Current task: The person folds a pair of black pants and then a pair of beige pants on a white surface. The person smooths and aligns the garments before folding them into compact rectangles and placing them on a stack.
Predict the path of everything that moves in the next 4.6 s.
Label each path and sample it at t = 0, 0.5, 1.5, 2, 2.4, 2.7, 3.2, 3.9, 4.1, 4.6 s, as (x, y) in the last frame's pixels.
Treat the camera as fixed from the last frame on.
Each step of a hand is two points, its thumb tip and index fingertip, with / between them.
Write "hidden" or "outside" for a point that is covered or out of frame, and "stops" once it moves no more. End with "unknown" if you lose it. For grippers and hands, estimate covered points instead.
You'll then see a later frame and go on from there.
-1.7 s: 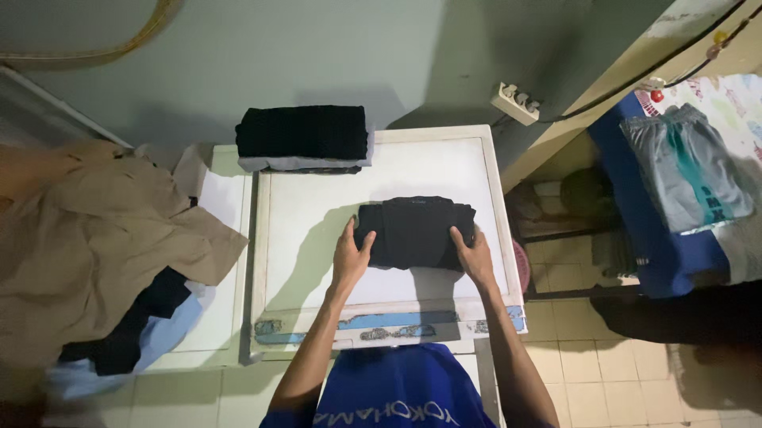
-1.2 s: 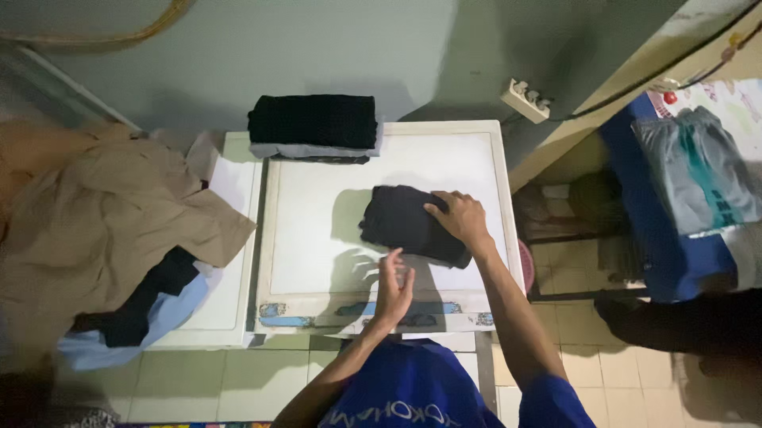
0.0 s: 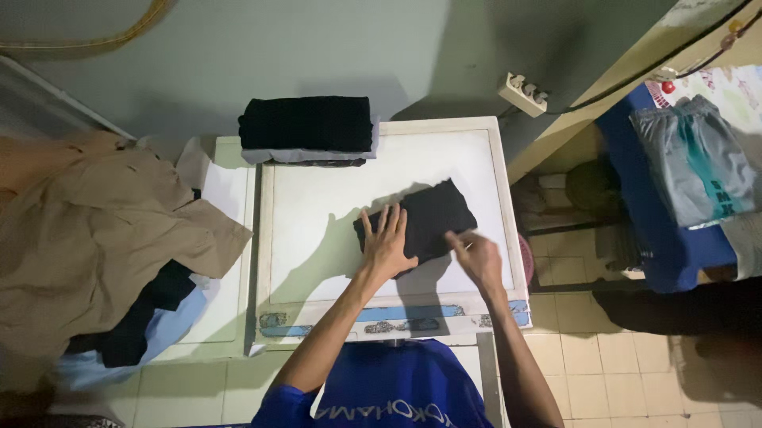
folded black pants: (419, 224) (412, 239) (410, 234) (433, 207) (446, 182) (438, 154) (428, 139) (427, 133) (420, 126) (420, 126)
left hand: (415, 262)/(401, 210) (388, 254)/(350, 227) (396, 277)/(376, 227) (418, 250)/(421, 210) (424, 215)/(434, 182) (417, 186)/(426, 151) (404, 162)/(415, 135) (417, 174)/(417, 146) (394, 193)/(394, 177) (352, 255)/(354, 244)
right hand: (448, 238)/(458, 243) (437, 233)/(466, 218) (428, 268)/(435, 216) (442, 240)/(460, 191) (449, 211)/(473, 167) (443, 179)/(464, 133) (437, 164)/(453, 114) (431, 163)/(451, 119) (435, 172)/(445, 151) (419, 227)/(418, 219)

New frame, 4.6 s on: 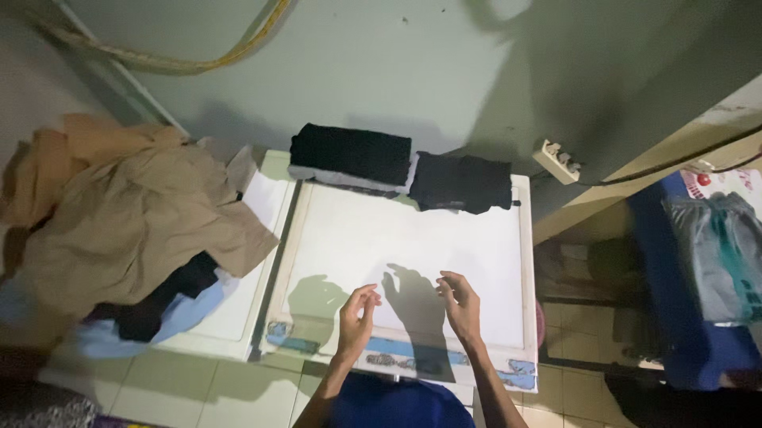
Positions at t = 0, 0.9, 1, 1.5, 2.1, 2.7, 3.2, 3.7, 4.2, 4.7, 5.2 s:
beige pants: (143, 226) (143, 226) (143, 226) (165, 237) (163, 233) (149, 243) (176, 243) (194, 248) (258, 242) (343, 261) (386, 274)
left hand: (374, 298)/(377, 287) (233, 312)/(232, 302) (218, 311)/(216, 301) (157, 290)/(131, 269) (146, 279)/(120, 264) (137, 272)/(133, 259) (140, 291)/(121, 257) (182, 297)/(178, 268) (205, 261)/(185, 232) (304, 273)/(303, 270) (350, 262)/(338, 231)
right hand: (443, 283)/(442, 274) (324, 284)/(325, 274) (312, 281)/(313, 270) (237, 259)/(233, 252) (189, 242)/(195, 235) (147, 259)/(132, 232) (216, 243)/(214, 246) (222, 276)/(230, 236) (291, 260)/(287, 251) (367, 254)/(368, 243) (388, 250)/(413, 215)

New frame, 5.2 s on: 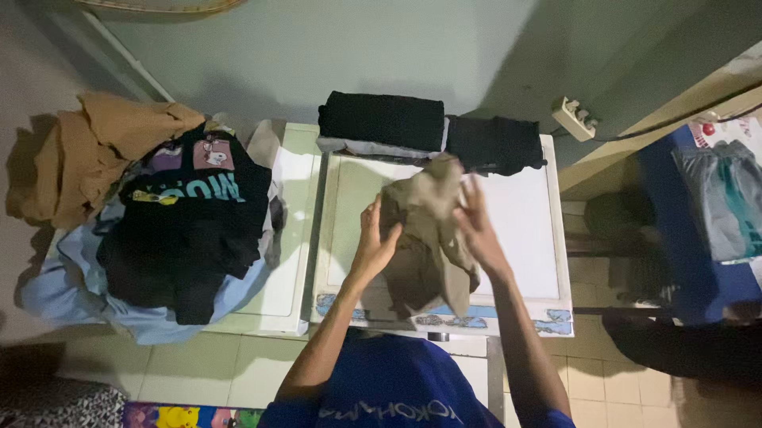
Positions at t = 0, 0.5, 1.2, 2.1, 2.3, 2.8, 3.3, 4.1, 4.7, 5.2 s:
beige pants: (429, 238) (428, 234) (455, 237) (433, 229) (438, 230) (436, 235) (437, 237) (436, 221) (427, 217) (426, 228)
left hand: (398, 228)/(381, 198) (415, 251)/(400, 227) (408, 233)/(400, 219) (358, 216)/(347, 201) (387, 233)/(381, 211) (360, 246)/(378, 212) (426, 226)/(427, 208) (394, 217)/(376, 184) (382, 194)/(370, 184) (367, 215)/(368, 208)
right hand: (455, 210)/(473, 173) (453, 228)/(453, 223) (448, 220)/(457, 186) (460, 251)/(480, 218) (452, 247)/(471, 221) (420, 284)/(413, 279) (462, 246)/(484, 220) (531, 217)/(547, 204) (463, 218)/(470, 208) (464, 261)/(468, 254)

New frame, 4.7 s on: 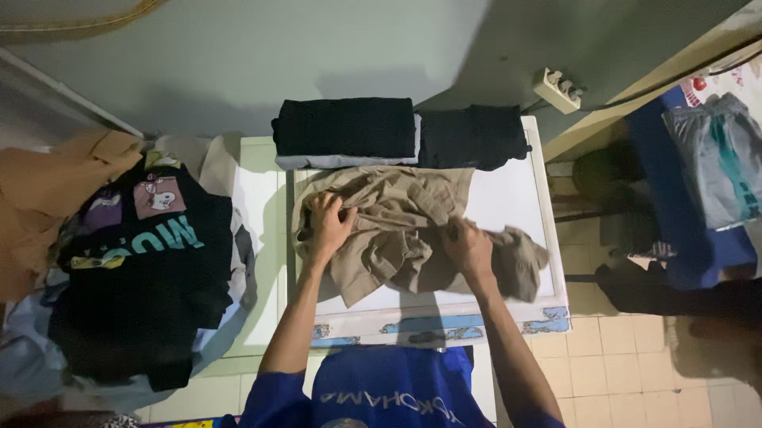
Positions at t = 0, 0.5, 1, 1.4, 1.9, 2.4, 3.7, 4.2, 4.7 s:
beige pants: (405, 232) (404, 246) (402, 249) (398, 250) (386, 249) (387, 254) (387, 257) (393, 255) (393, 253)
left hand: (356, 209)/(341, 198) (341, 234)/(341, 227) (365, 220)/(358, 208) (373, 257)/(359, 215) (361, 264)/(328, 237) (367, 208)/(346, 189) (346, 199)/(336, 187) (409, 267)/(407, 227) (399, 254)/(397, 226)
right hand: (442, 232)/(449, 221) (445, 279)/(448, 273) (452, 248)/(465, 243) (486, 224)/(483, 218) (455, 238)/(455, 227) (464, 233)/(458, 224) (493, 237)/(493, 228) (518, 210)/(515, 204) (478, 232)/(509, 193)

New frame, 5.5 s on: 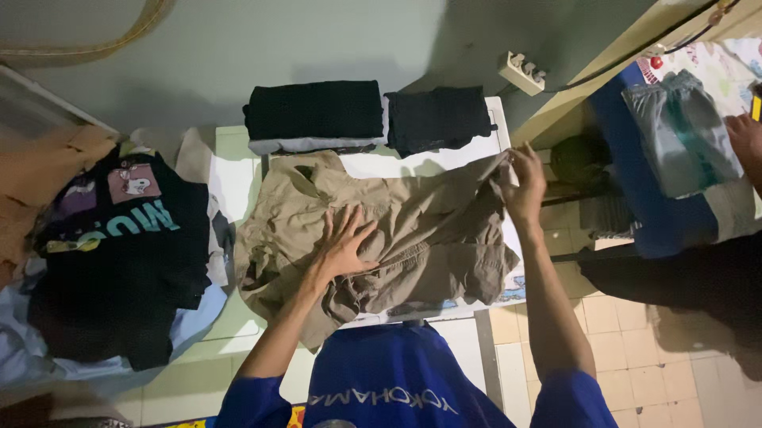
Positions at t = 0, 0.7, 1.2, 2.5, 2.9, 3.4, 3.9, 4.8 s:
beige pants: (375, 238) (375, 241) (383, 241) (387, 237) (392, 237) (389, 239) (386, 242) (380, 241)
left hand: (376, 267)/(375, 222) (366, 225)/(348, 194) (373, 236)/(362, 197) (361, 186)/(358, 160) (329, 209)/(304, 179) (308, 184)/(300, 175) (307, 167)/(298, 168) (281, 177)/(275, 178)
right hand: (504, 171)/(512, 154) (465, 229)/(493, 200) (498, 235)/(513, 221) (505, 175)/(515, 152) (407, 207)/(407, 192) (331, 204)/(319, 175) (339, 194)/(345, 189) (351, 178)/(355, 172)

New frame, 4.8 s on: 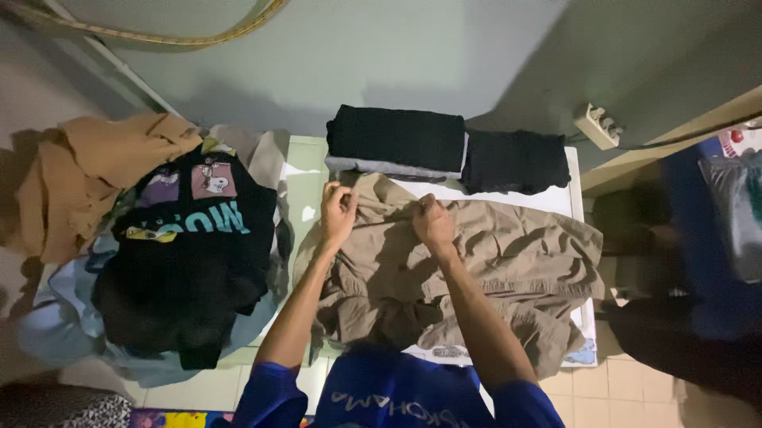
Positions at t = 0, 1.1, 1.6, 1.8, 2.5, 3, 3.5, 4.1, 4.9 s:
left hand: (356, 192)/(350, 192) (375, 216)/(368, 204) (363, 191)/(361, 175) (363, 192)/(356, 172) (408, 245)/(408, 237) (432, 219)/(432, 202) (411, 204)/(415, 195) (399, 186)/(405, 176) (401, 275)/(410, 266)
right hand: (420, 204)/(424, 199) (392, 215)/(394, 199) (412, 196)/(419, 183) (421, 199)/(431, 193) (443, 250)/(443, 248) (561, 232)/(560, 208) (574, 233)/(567, 217) (611, 195)/(617, 196) (606, 276)/(604, 270)

